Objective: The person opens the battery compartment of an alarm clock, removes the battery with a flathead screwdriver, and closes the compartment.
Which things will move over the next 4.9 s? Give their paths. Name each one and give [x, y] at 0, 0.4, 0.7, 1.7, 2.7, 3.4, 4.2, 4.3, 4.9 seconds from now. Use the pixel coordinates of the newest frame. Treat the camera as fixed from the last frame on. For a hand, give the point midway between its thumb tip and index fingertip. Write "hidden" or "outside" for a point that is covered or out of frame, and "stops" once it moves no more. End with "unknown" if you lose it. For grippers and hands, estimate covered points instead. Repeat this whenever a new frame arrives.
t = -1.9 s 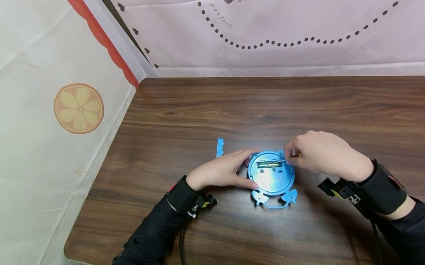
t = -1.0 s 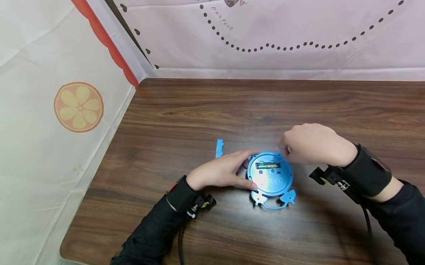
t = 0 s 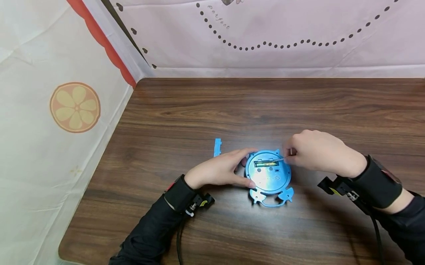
yellow-handled screwdriver: [282, 159] hidden hidden hidden hidden hidden [297, 159] [297, 159] [303, 159]
right hand: [279, 161] [283, 157] [278, 159] [260, 161] [280, 159] [285, 161] [283, 167] stops

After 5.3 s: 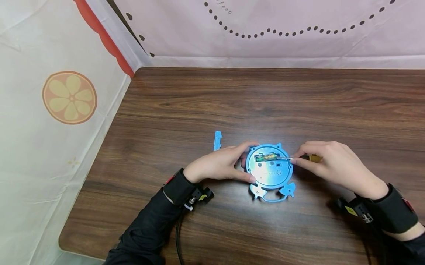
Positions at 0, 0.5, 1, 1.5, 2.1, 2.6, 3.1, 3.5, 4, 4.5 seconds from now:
yellow-handled screwdriver: [311, 158] [304, 159] [313, 149] [330, 161] [327, 157] [329, 157] [318, 155] stops
right hand: [284, 161] [280, 163] [298, 144] [322, 136] [321, 138] [320, 136] [310, 126] [268, 150] [263, 160] [261, 160]

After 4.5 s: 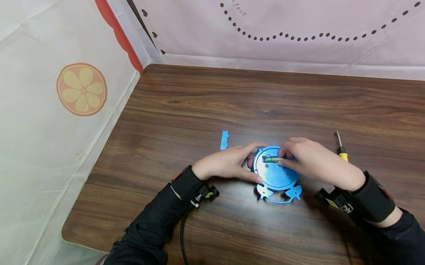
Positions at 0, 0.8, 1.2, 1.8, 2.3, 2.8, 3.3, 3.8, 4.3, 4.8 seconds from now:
green battery: [274, 160] [277, 162] [277, 162] [277, 161] [273, 159] [307, 138] [310, 141] stops
right hand: [270, 161] [275, 161] [275, 160] [276, 158] [265, 157] [296, 141] [296, 151] stops

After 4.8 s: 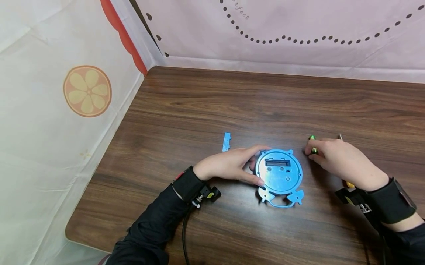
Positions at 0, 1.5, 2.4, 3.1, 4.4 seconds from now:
blue battery cover: [226, 142] [228, 141] [236, 137] [282, 159] [279, 156]
left hand: [257, 164] [215, 142] [225, 139] [270, 160] [265, 156]
right hand: [298, 156] [279, 158] [279, 157] [276, 165] [276, 158]

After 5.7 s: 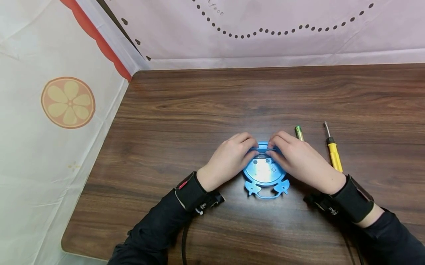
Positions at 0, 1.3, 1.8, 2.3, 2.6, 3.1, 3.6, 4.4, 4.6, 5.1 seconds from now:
blue battery cover: [263, 149] [262, 149] [262, 149] [261, 158] stops
left hand: [248, 151] [247, 151] [246, 152] [246, 156] [245, 151] [245, 153] [245, 154] [246, 152] [244, 161] [239, 171]
right hand: [260, 151] [260, 151] [261, 153] [258, 156] [258, 152] [257, 150] [257, 151] [258, 161] [262, 170] [264, 172]

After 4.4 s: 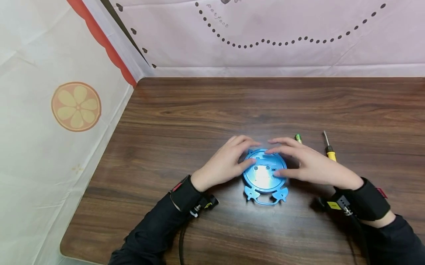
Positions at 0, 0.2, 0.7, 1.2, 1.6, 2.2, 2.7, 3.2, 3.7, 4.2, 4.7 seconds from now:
blue alarm clock: [264, 172] [265, 172] [264, 172] [265, 172] [268, 170] [270, 163] [267, 154] [265, 149] [263, 152] [261, 154] [261, 155]
left hand: [249, 155] [248, 164] [243, 173] [244, 172] [245, 169] [242, 160] [236, 149] [236, 143] [236, 145] [232, 150] [232, 151]
right hand: [261, 163] [266, 172] [267, 175] [263, 174] [269, 171] [274, 162] [275, 145] [271, 141] [268, 145] [266, 148] [264, 153]

